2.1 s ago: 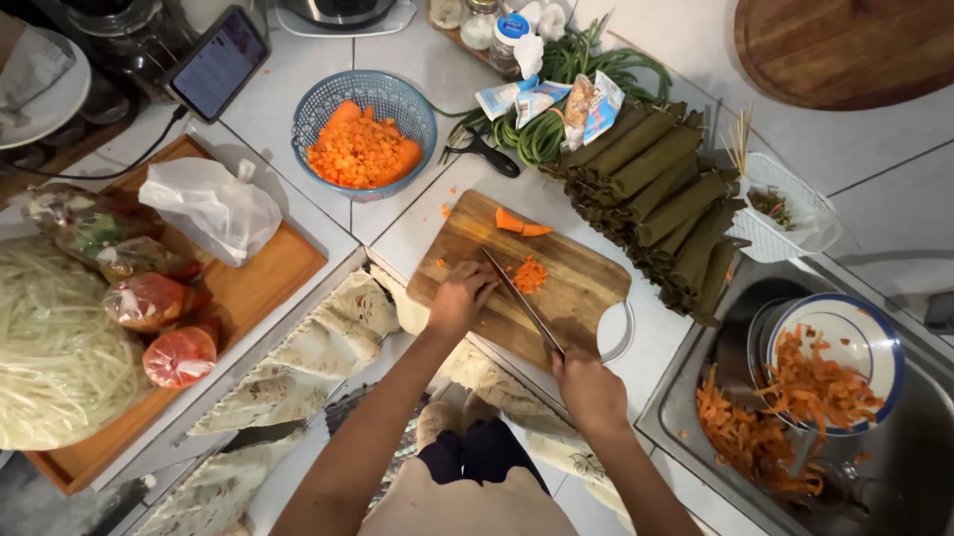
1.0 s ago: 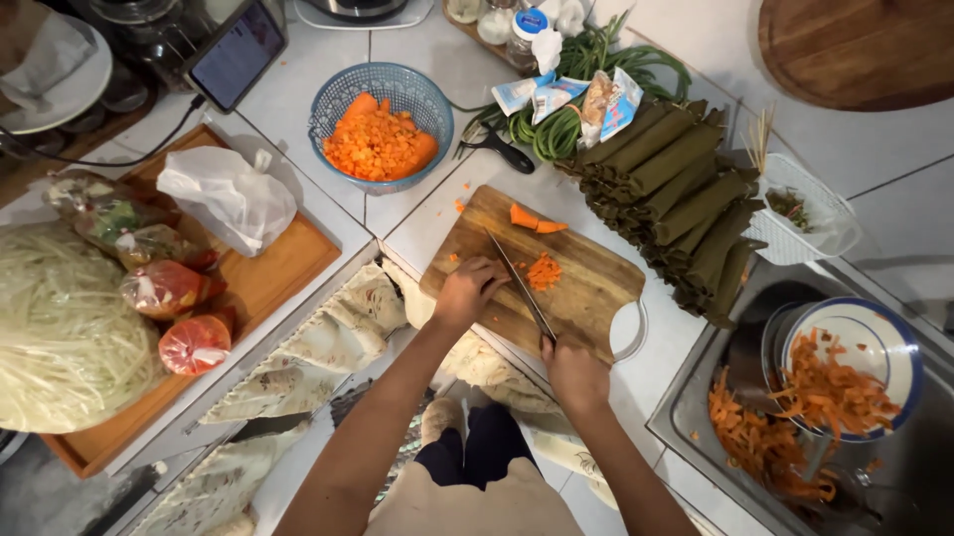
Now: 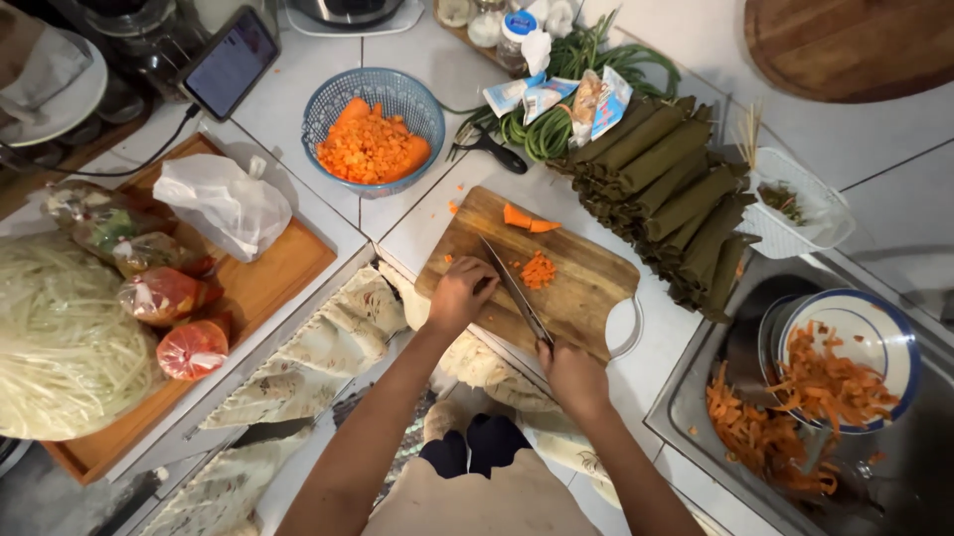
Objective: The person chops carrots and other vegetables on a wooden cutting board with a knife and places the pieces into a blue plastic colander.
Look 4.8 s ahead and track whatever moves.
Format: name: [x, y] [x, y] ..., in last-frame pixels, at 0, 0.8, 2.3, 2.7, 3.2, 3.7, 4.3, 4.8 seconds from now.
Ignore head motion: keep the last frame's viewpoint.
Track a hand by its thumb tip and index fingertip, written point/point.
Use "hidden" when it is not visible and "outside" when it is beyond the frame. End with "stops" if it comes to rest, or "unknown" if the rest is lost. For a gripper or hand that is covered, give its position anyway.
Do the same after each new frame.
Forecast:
large kitchen knife: [528, 310] [536, 313] [593, 326] [557, 323] [534, 317] [529, 313] [525, 312] [553, 310]
left hand: [494, 283]/[494, 276] [490, 262]/[499, 255] [499, 281]/[511, 269] [498, 275]/[498, 256] [486, 282]/[489, 274] [487, 281]/[489, 273] [490, 279]/[492, 270] [494, 274]/[488, 259]
right hand: [541, 346]/[556, 360] [546, 338]/[552, 369] [594, 348]/[596, 381] [565, 353]/[571, 362] [548, 354]/[564, 364] [542, 352]/[555, 363] [537, 348]/[555, 362] [562, 343]/[570, 363]

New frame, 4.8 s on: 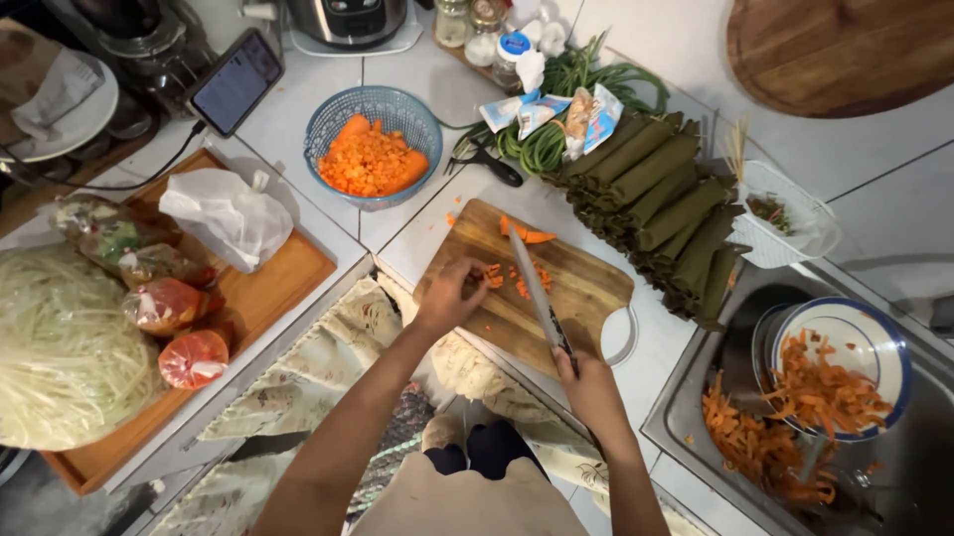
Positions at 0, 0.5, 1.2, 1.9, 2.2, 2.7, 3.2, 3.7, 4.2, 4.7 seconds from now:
large kitchen knife: [547, 319] [605, 310] [608, 274] [617, 252] [612, 247] [617, 251] [619, 249] [623, 246] [618, 244] [626, 261]
handful of diced carrot: [537, 280] [543, 280] [544, 290] [374, 145] [368, 137] hidden hidden hidden hidden hidden
small bunch of cut carrot strips: [492, 277] hidden hidden [528, 294] [528, 294] [528, 294] [528, 294] [530, 272] [525, 277] [522, 264]
left hand: [488, 283]/[483, 269] [557, 294]/[530, 246] [558, 293]/[547, 285] [393, 132]/[385, 135] [384, 127]/[378, 122] [398, 132]/[386, 125] [524, 319]/[499, 257] [549, 273]/[545, 262] [537, 275]/[527, 269] [529, 259]/[524, 266]
right hand: [556, 350]/[564, 370] [603, 347]/[601, 363] [602, 308]/[602, 329] [610, 290]/[610, 309] [606, 286]/[607, 307] [610, 285]/[612, 308] [615, 288]/[614, 304] [620, 287]/[622, 308] [614, 286]/[619, 313] [619, 297]/[626, 323]

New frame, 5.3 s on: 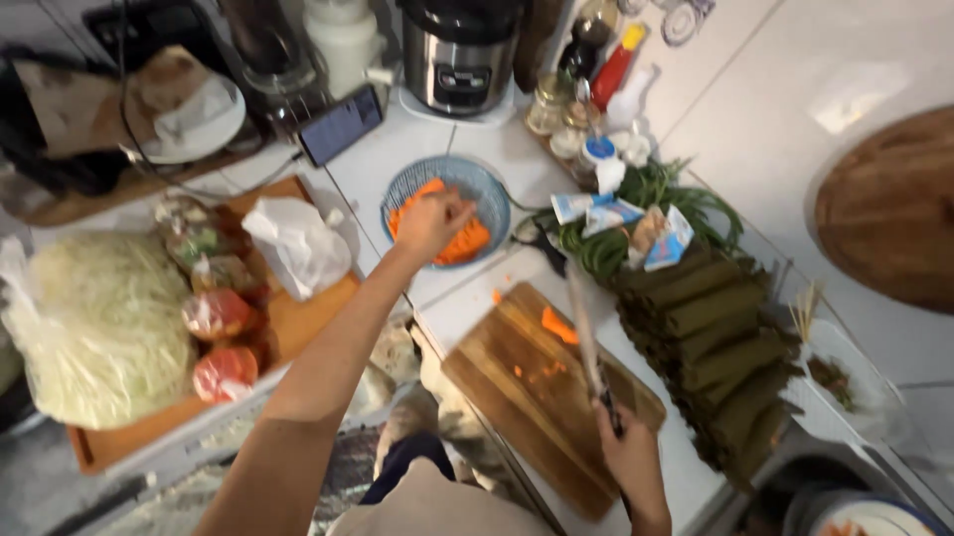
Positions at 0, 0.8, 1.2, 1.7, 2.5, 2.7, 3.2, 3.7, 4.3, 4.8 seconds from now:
large kitchen knife: [593, 369] [523, 349] [471, 254] stops
peeled carrot: [428, 189] [431, 184] [433, 180] [444, 140] [499, 185] stops
thick peeled carrot: [471, 240] hidden hidden hidden hidden hidden [441, 196] [509, 166] [519, 229] [497, 200]
left hand: [473, 209]/[459, 214] [439, 203]/[443, 182] [438, 195]/[437, 173] [432, 163]/[422, 139] [405, 184]/[425, 167] [404, 186]/[423, 171] [405, 192]/[426, 174] [402, 190]/[424, 180] stops
right hand: [599, 404]/[604, 411] [546, 396]/[561, 386] [479, 247]/[488, 238] [446, 168]/[466, 147] [478, 221]/[477, 201] [476, 249]/[465, 198] [453, 236]/[457, 207] [545, 223]/[559, 195] [548, 270]/[558, 252] [467, 220]/[470, 202]

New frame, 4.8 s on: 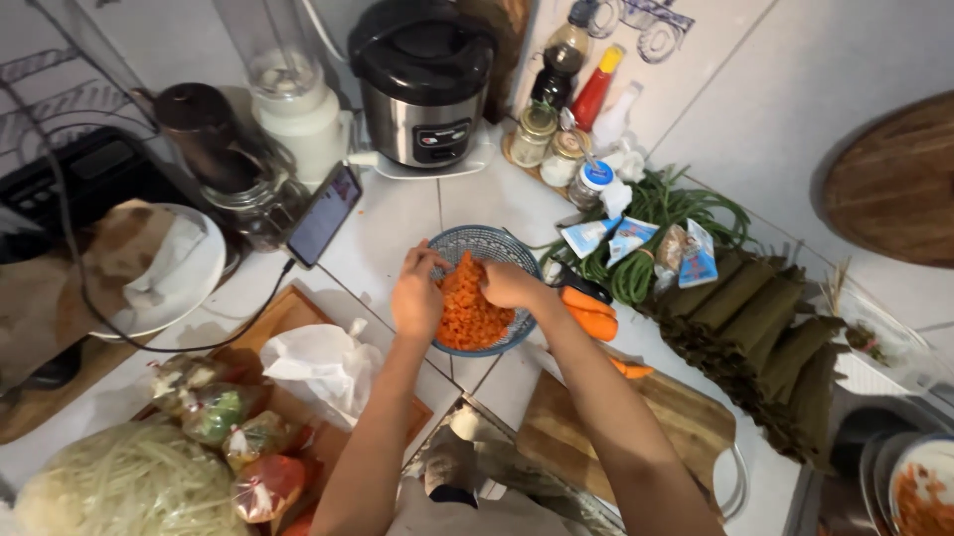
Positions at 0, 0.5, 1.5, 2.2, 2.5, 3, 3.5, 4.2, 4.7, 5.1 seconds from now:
peeled carrot: hidden [500, 283] [589, 306] [570, 303] [583, 305] stops
long tapered peeled carrot: hidden hidden hidden hidden hidden hidden [465, 295] [490, 283] [519, 301] [617, 332]
left hand: [424, 281]/[442, 269] [430, 283]/[448, 269] [424, 284]/[446, 271] [424, 282]/[445, 271] [425, 283]/[445, 272] [420, 285]/[439, 272] [421, 285]/[442, 270] [422, 283]/[442, 273] [423, 286]/[445, 276] [454, 279]/[465, 267]
right hand: [484, 282]/[479, 260] [494, 293]/[497, 268] [605, 316]/[614, 306] [583, 309]/[583, 304] [561, 280]/[565, 273] [469, 283]/[457, 276] [486, 308]/[498, 311] [514, 282]/[500, 270] [554, 304]/[545, 288] [664, 346]/[659, 339]

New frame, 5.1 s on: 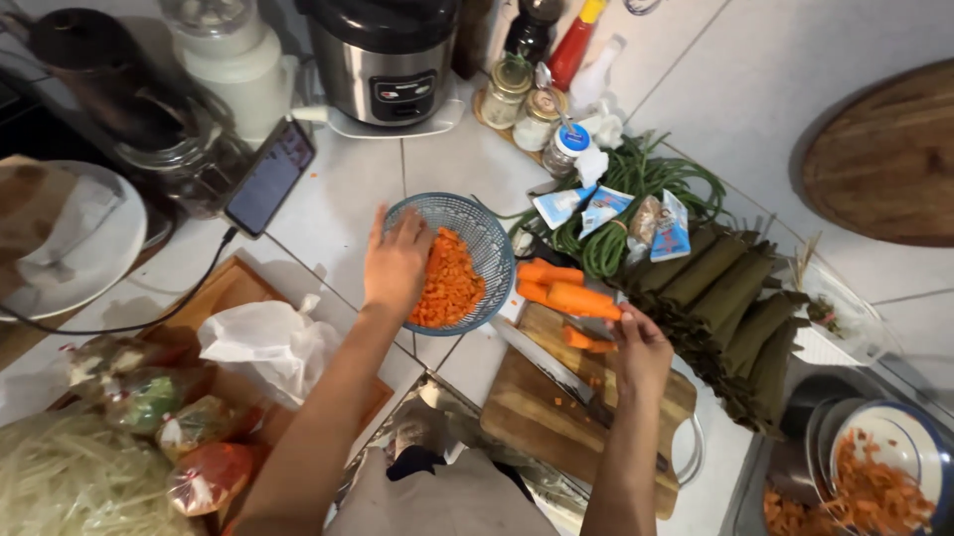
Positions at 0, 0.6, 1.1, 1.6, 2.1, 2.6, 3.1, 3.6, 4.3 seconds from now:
long tapered peeled carrot: [583, 301] [575, 320] [576, 320] [626, 303] [611, 310] stops
short peeled carrot: hidden hidden hidden hidden hidden hidden [420, 249] [420, 263] [447, 249]
slender peeled carrot: hidden hidden hidden [453, 241] [421, 232] [397, 235] stops
left hand: [412, 247]/[424, 234] [454, 249]/[436, 221] [465, 251]/[428, 214] [458, 259]/[447, 230] [434, 242]/[419, 216] [408, 247]/[385, 222] [397, 243]/[371, 219] [394, 246]/[369, 221] [414, 232]/[381, 224]
right hand: [629, 313]/[624, 306] [624, 326]/[622, 320] [585, 339]/[603, 311] [643, 323]/[659, 311] [622, 324]/[627, 315] [449, 281]/[437, 270] [437, 252]/[432, 226] [415, 270]/[428, 237] [440, 257]/[454, 221]

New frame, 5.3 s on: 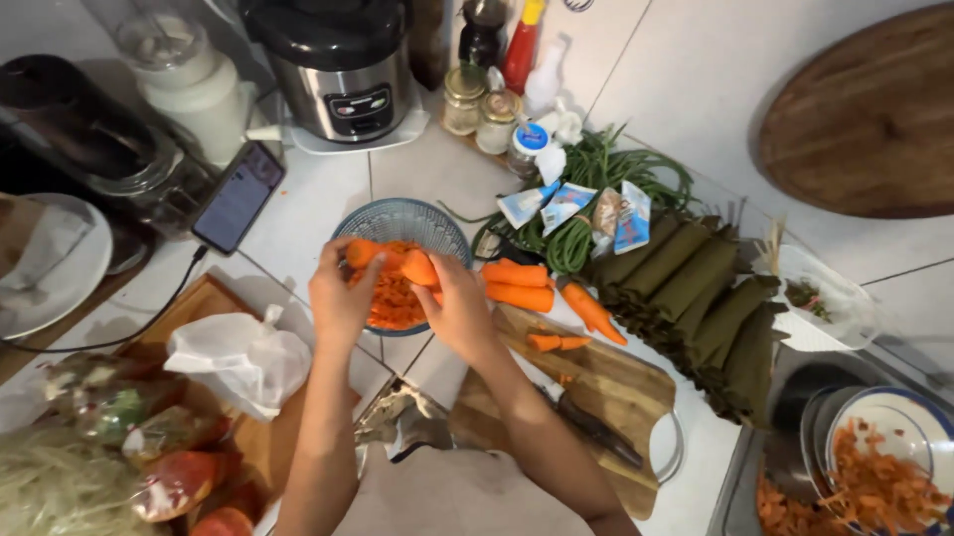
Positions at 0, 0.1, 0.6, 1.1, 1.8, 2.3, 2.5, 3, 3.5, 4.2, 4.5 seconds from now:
large kitchen knife: [558, 400] [558, 400] [558, 400] [557, 406] [632, 449] [616, 453] [610, 447] [603, 435] [601, 429] [597, 438] [590, 433]
short peeled carrot: [419, 268] [451, 267] [566, 323] [575, 328] stops
slender peeled carrot: [371, 256] [380, 262] [399, 272] [460, 325] [537, 396] [550, 390] [553, 395] [557, 378] stops
left hand: [380, 258]/[355, 243] [382, 260]/[357, 246] [375, 271]/[364, 264] [449, 339]/[431, 318] [534, 412]/[514, 396] [545, 416]/[529, 401] [556, 408]/[540, 387] [548, 377]/[536, 334] [549, 373]/[540, 330] [551, 378]/[544, 342] [537, 379]/[531, 363]
right hand: [416, 285]/[425, 247] [444, 284]/[457, 251] [570, 335]/[572, 307] [560, 429]/[574, 403] [619, 444]/[627, 440] [610, 453]/[623, 456] [602, 453]/[618, 452] [582, 444]/[603, 453] [574, 440]/[592, 443] [565, 433]/[582, 439] [567, 431]/[582, 439]

